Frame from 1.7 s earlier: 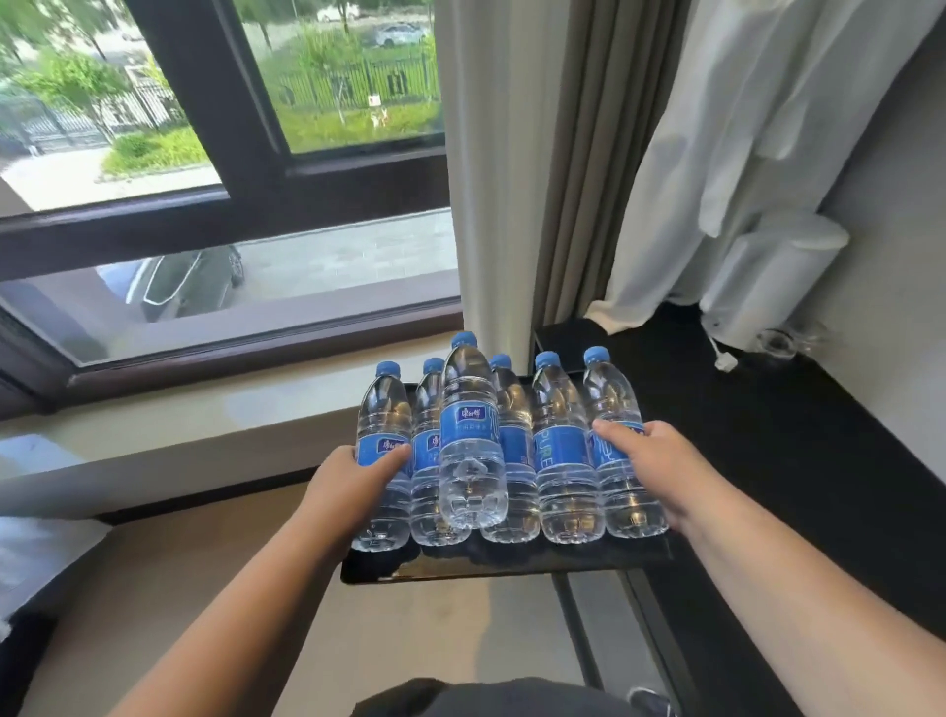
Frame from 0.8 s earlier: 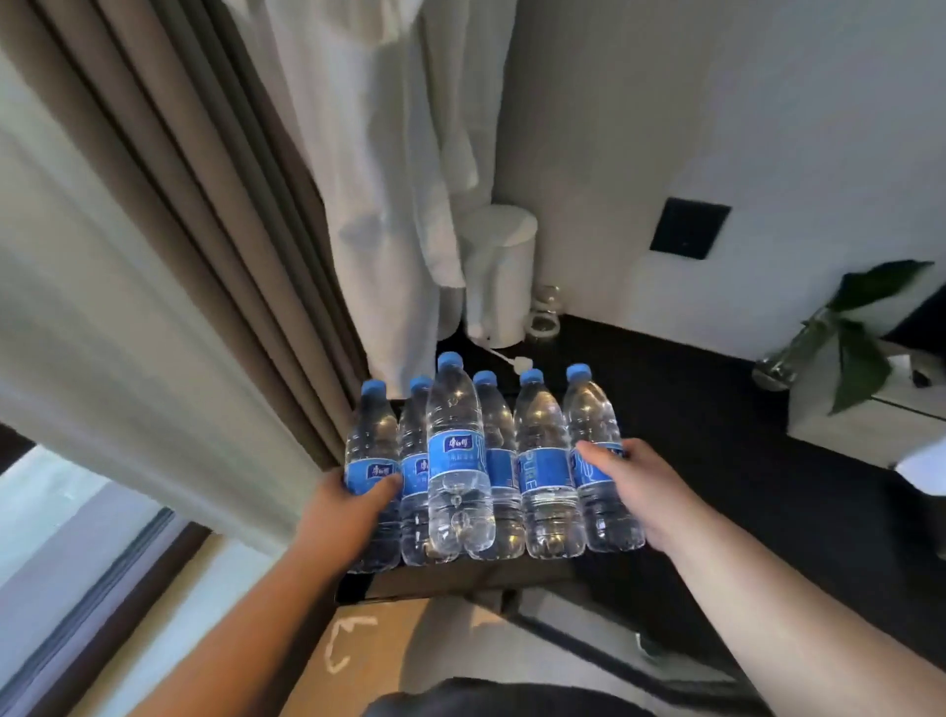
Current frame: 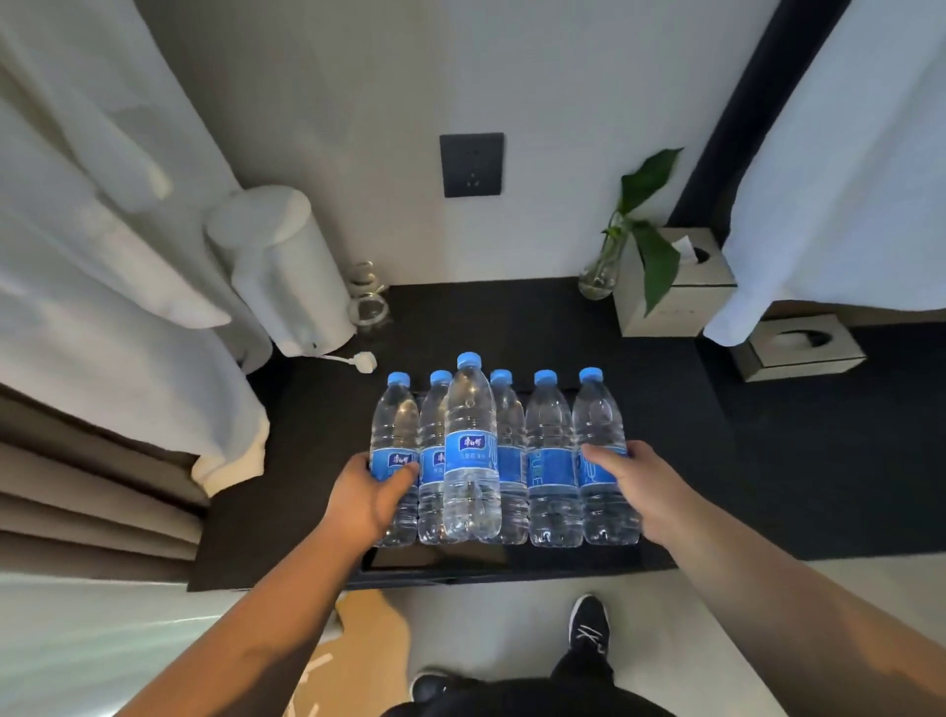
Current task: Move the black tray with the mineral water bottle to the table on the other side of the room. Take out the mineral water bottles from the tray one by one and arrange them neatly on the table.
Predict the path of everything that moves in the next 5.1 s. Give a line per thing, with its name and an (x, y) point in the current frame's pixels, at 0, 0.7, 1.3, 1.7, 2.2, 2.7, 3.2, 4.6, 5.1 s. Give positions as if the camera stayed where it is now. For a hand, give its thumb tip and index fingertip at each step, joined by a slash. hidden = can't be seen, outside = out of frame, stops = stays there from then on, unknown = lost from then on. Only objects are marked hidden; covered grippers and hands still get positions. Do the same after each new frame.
blue-capped water bottle: (395, 461) (401, 465) (402, 468) (405, 465) (405, 465) (405, 465) (404, 477) (390, 382) (409, 279)
blue-capped water bottle: (470, 449) (471, 448) (474, 451) (473, 451) (473, 451) (473, 451) (477, 453) (461, 378) (455, 278)
left hand: (414, 463)/(396, 468) (419, 465)/(402, 470) (421, 462)/(405, 481) (421, 467)/(397, 488) (422, 468)/(390, 479) (422, 458)/(395, 441) (404, 410)/(389, 414) (398, 332)/(386, 337) (412, 255)/(398, 258)
right hand: (574, 446)/(594, 451) (567, 451)/(573, 462) (568, 446)/(586, 453) (571, 457)/(597, 454) (571, 447)/(596, 419) (512, 417)/(515, 407) (454, 376)/(484, 388) (436, 308)/(464, 323) (453, 245)/(462, 242)

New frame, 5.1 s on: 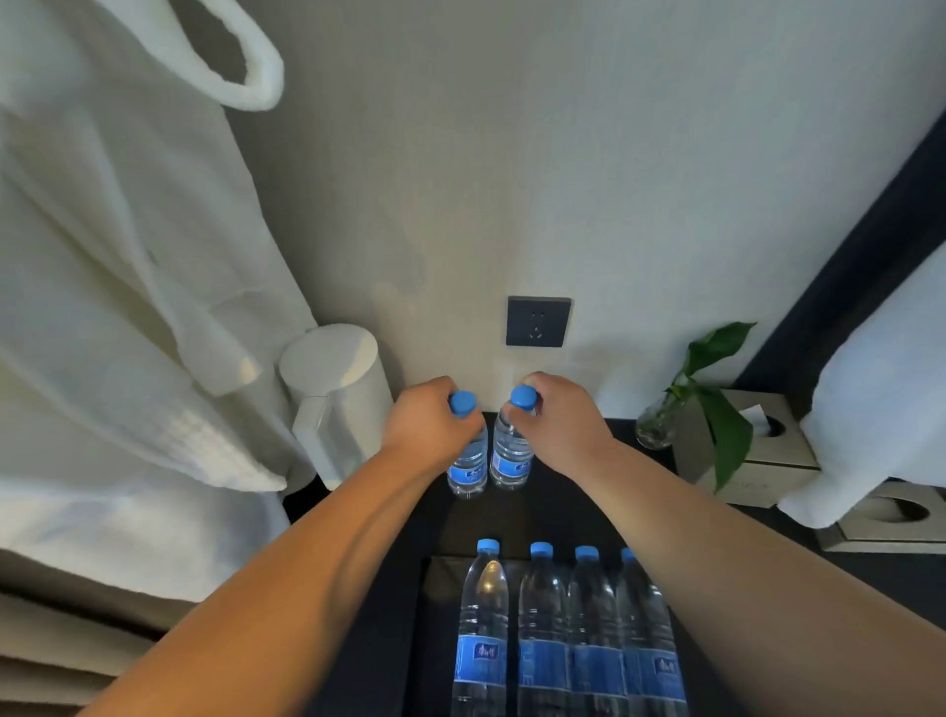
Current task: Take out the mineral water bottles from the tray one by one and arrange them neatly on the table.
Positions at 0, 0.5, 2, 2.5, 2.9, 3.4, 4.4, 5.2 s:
blue-capped water bottle: (467, 451) (475, 421) (475, 404) stops
blue-capped water bottle: (482, 639) (482, 639) (488, 656) (488, 630) (483, 535) (469, 472) (475, 450) (475, 450)
blue-capped water bottle: (513, 444) (510, 420) stops
blue-capped water bottle: (542, 642) (542, 642) (543, 661) (542, 615) (553, 520) (554, 445) (556, 424) (556, 424)
blue-capped water bottle: (596, 646) (596, 646) (596, 646) (596, 646) (596, 646) (596, 646) (596, 646) (579, 659)
left hand: (471, 412)/(456, 413) (481, 383)/(469, 387) (506, 546)/(487, 552) (503, 529)/(485, 536) (492, 462)/(475, 464) (481, 421)/(464, 419) (500, 518)/(476, 521) (609, 558)/(580, 558)
right hand: (513, 406)/(521, 402) (510, 388)/(520, 384) (519, 551)/(541, 562) (522, 512)/(547, 523) (540, 444)/(561, 443) (553, 397)/(562, 399) (588, 512)/(605, 512) (612, 554)/(633, 566)

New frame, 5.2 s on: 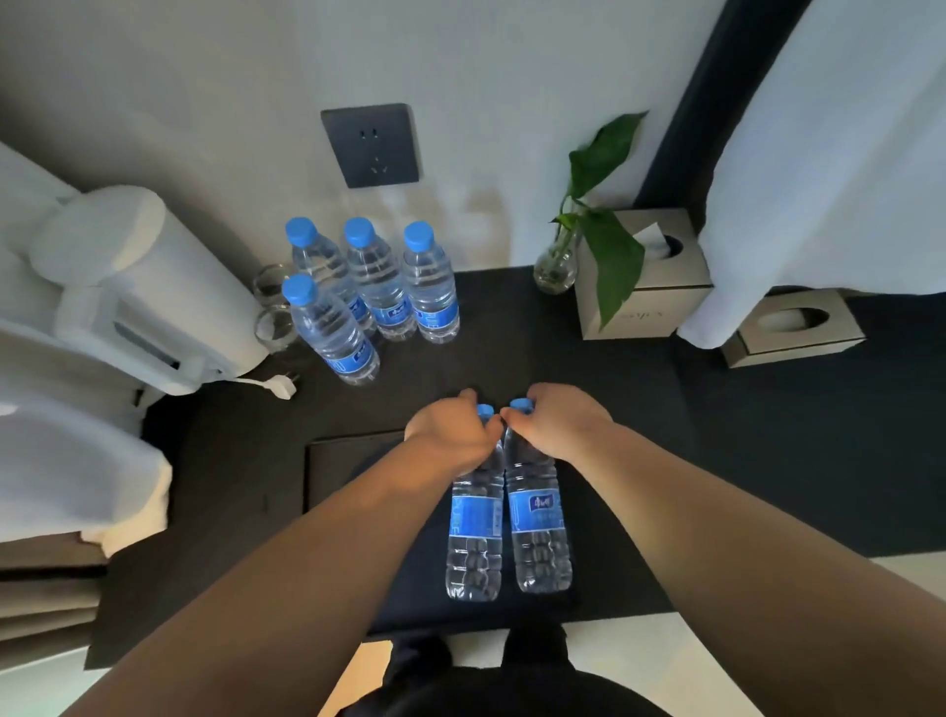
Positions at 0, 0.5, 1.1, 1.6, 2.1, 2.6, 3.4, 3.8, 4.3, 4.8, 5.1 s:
blue-capped water bottle: (380, 282) (380, 282) (380, 282) (380, 282) (380, 282) (380, 282) (374, 259) stops
blue-capped water bottle: (476, 509) (472, 524) (410, 481) (377, 365) (385, 348) stops
blue-capped water bottle: (535, 503) (534, 529) (473, 467) (425, 355) (433, 338) (445, 336) stops
left hand: (497, 414)/(472, 418) (474, 415)/(451, 430) (421, 394)/(396, 395) (383, 319)/(362, 311) (376, 294)/(356, 268) (308, 230)/(292, 202) (315, 214)/(306, 211) (315, 218)/(309, 210) (325, 228)/(311, 224) (320, 231)/(315, 212) (318, 233)/(315, 230)
right hand: (505, 409)/(528, 416) (495, 420)/(527, 431) (437, 390)/(462, 382) (410, 309)/(423, 298) (403, 290)/(423, 262) (360, 228)/(381, 224) (355, 213)/(370, 204) (359, 213)/(372, 207) (359, 214)/(371, 204) stops

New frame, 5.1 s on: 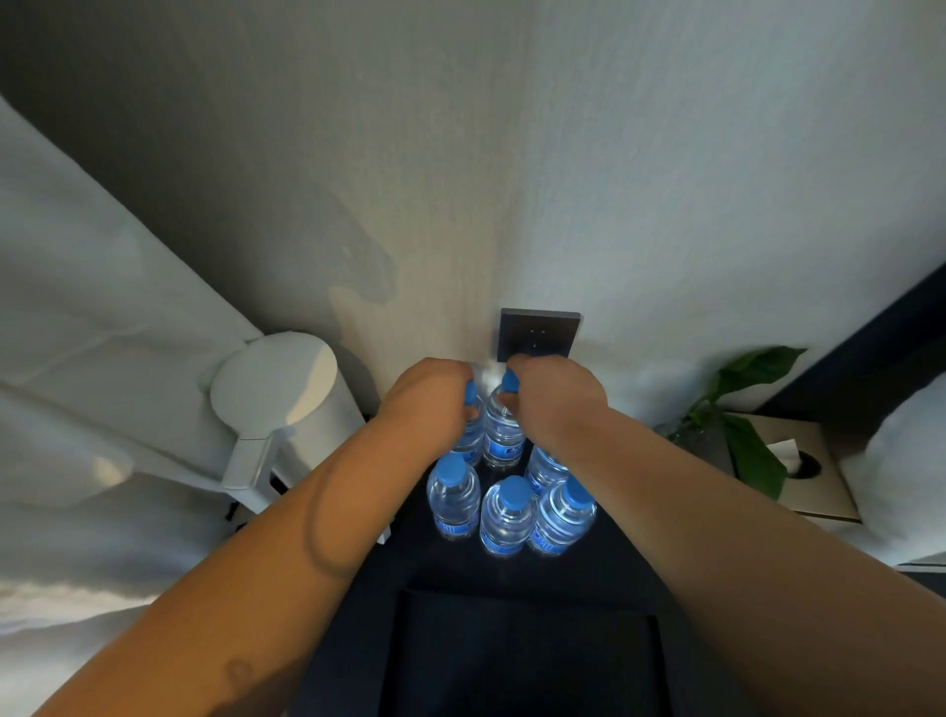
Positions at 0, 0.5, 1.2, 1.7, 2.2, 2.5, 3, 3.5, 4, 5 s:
blue-capped water bottle: (544, 466) (544, 466) (544, 466) (544, 466) (544, 466) (544, 466) (544, 466) (544, 466) (544, 466) (559, 432)
left hand: (464, 401)/(460, 396) (469, 407)/(465, 385) (455, 401)/(463, 388) (460, 398)/(465, 384) (456, 395)/(464, 383) (456, 395)/(465, 381) (456, 395)/(465, 383) (459, 393)/(464, 383) (461, 394)/(466, 375) (518, 412)/(524, 373)
right hand: (507, 388)/(515, 371) (511, 393)/(514, 372) (491, 388)/(513, 377) (505, 399)/(511, 386) (498, 390)/(520, 371) (511, 390)/(521, 375) (505, 388)/(522, 377) (503, 390)/(521, 382) (504, 395)/(526, 376) (569, 396)/(572, 384)

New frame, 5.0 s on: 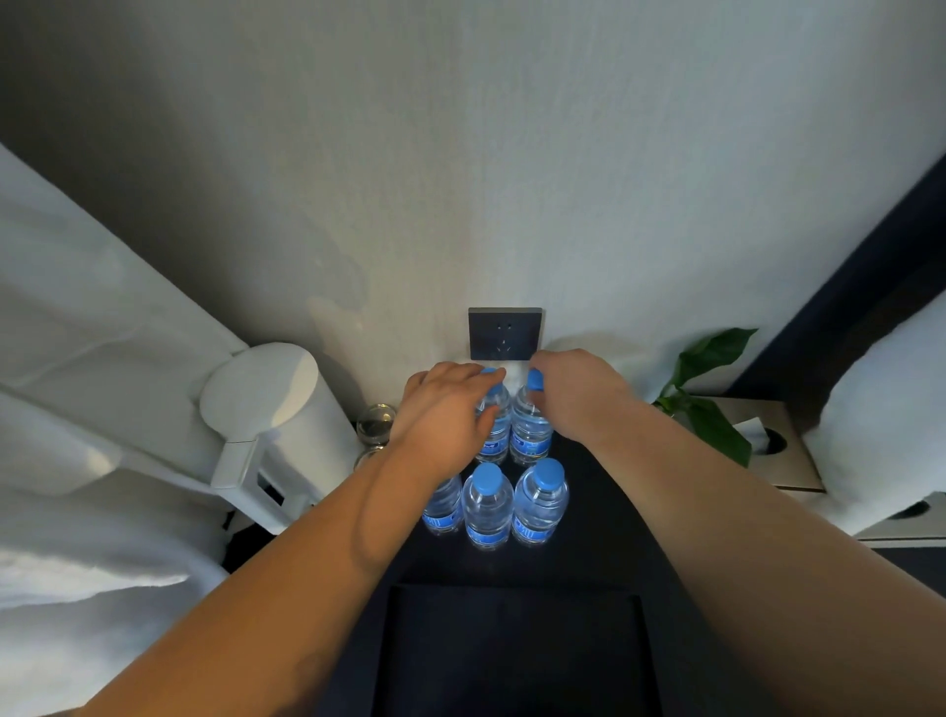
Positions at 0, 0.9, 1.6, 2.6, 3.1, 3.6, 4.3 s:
blue-capped water bottle: (443, 506) (443, 506) (443, 506) (445, 483) stops
left hand: (490, 405)/(495, 368) (482, 402)/(494, 366) (488, 400)/(496, 364) (433, 473)/(436, 446) (437, 476)/(429, 457) stops
right hand: (539, 388)/(542, 377) (540, 389)/(541, 366) (533, 391)/(540, 355) (481, 482)/(486, 470) (487, 481)/(486, 471) (492, 480)/(474, 454) (471, 474)/(495, 467)

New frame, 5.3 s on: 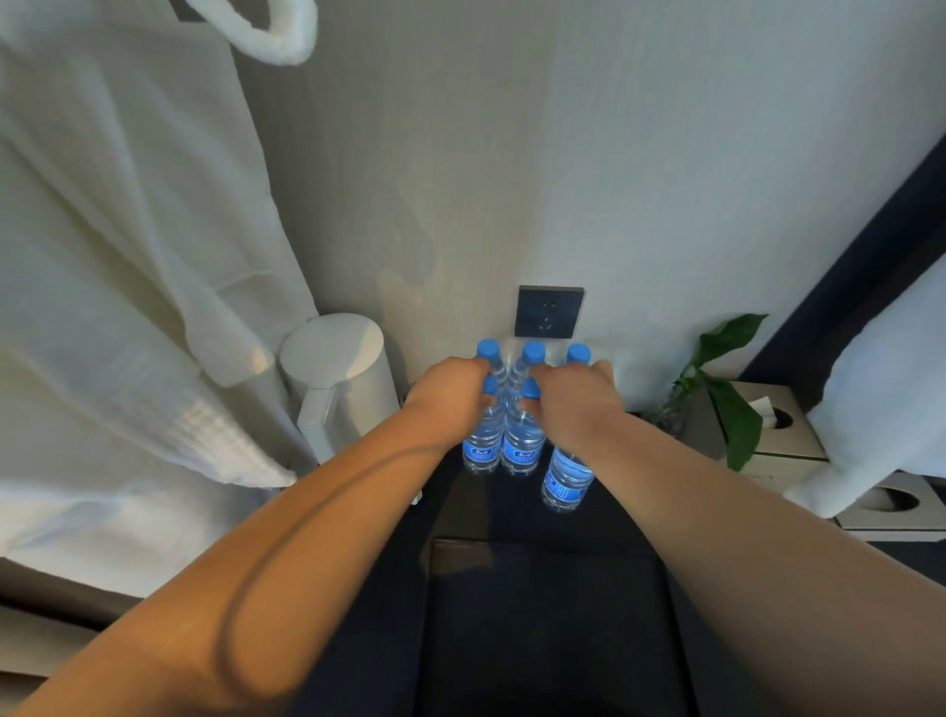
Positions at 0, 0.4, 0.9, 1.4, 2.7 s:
blue-capped water bottle: (568, 473) (568, 473) (566, 464) (562, 448) (562, 431)
left hand: (482, 392)/(479, 385) (483, 393)/(480, 377) (525, 426)/(534, 378) (527, 435)/(537, 376) (523, 435)/(534, 377)
right hand: (524, 391)/(539, 386) (523, 390)/(540, 377) (565, 428)/(585, 410) (570, 416)/(591, 407) (583, 397)/(589, 379)

